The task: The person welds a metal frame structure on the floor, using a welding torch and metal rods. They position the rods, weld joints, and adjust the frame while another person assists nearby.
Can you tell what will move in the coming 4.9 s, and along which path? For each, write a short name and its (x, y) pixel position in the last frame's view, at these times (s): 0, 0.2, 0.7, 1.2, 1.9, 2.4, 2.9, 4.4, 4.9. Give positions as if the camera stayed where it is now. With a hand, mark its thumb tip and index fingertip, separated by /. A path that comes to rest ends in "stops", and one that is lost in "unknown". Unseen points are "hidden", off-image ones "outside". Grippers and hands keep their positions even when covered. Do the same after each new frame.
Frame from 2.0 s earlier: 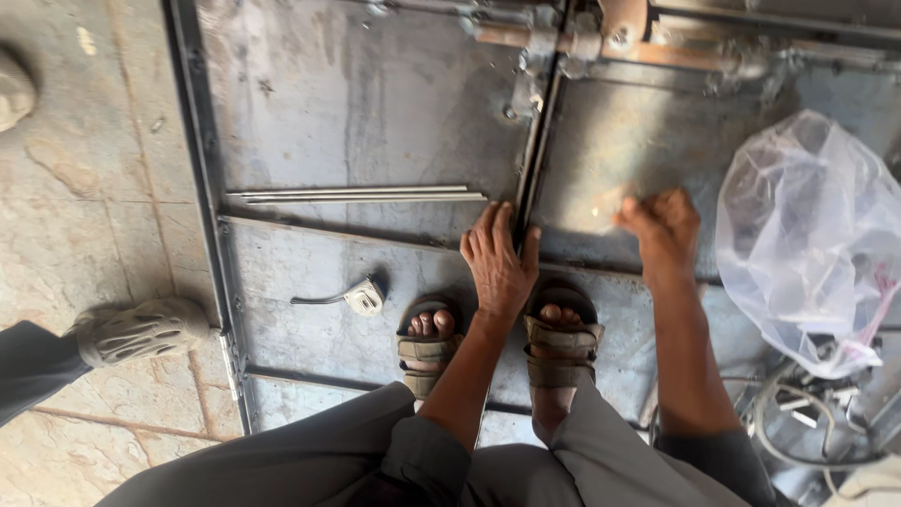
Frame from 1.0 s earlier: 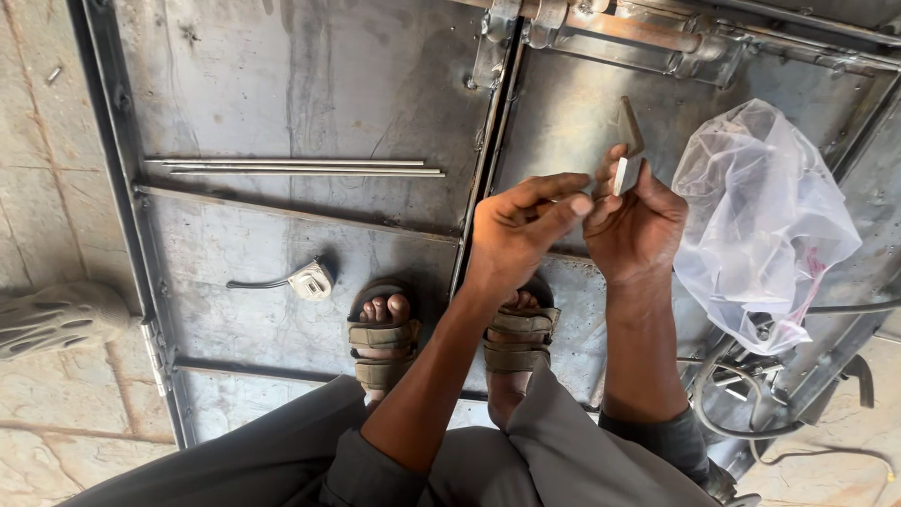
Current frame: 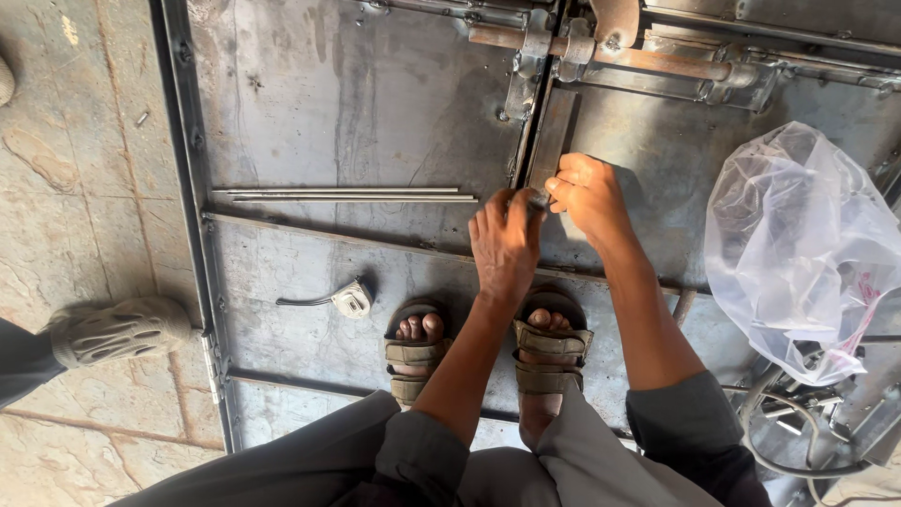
curved sliding bolt handle: (615, 20) (615, 20) (615, 20) (615, 20) (615, 20) outside (616, 47) (617, 9) (617, 9)
left hand: (545, 213)/(526, 187) (542, 205)/(522, 180) (547, 203)/(529, 179) (543, 201)/(520, 179) (549, 204)/(523, 183) (550, 205)/(523, 194) (550, 206)/(532, 193) (547, 194)/(527, 179) (542, 210)/(520, 192)
right hand: (550, 180)/(551, 167) (551, 175)/(552, 163) (551, 172)/(549, 161) (553, 174)/(559, 146) (648, 76)/(645, 67) outside (651, 62)/(645, 50) unknown

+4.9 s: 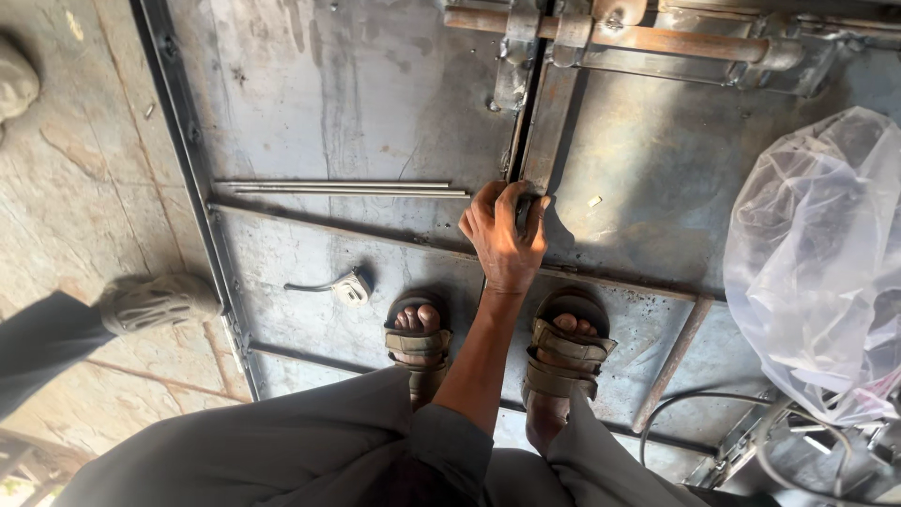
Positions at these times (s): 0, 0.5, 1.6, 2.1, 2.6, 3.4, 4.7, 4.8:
welding electrode holder with rod: hidden hidden (673, 364) (672, 361) (671, 361) (675, 355) (685, 367) (688, 372)

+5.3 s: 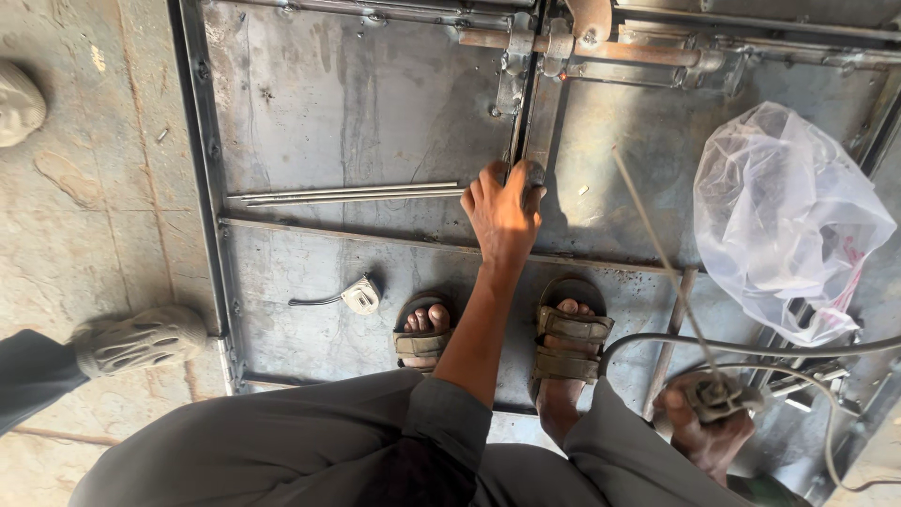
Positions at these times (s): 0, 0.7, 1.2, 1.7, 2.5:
welding electrode holder with rod: (719, 399) (667, 404) (663, 399) stops
left hand: (542, 188)/(527, 164) (538, 134)/(539, 134) (542, 126)/(541, 126) (541, 128)/(537, 125) (534, 144)/(529, 131)
right hand: (661, 399)/(668, 386) (627, 417)/(622, 407) (618, 403)/(638, 400) (690, 395)/(651, 392) (618, 398)/(637, 395)

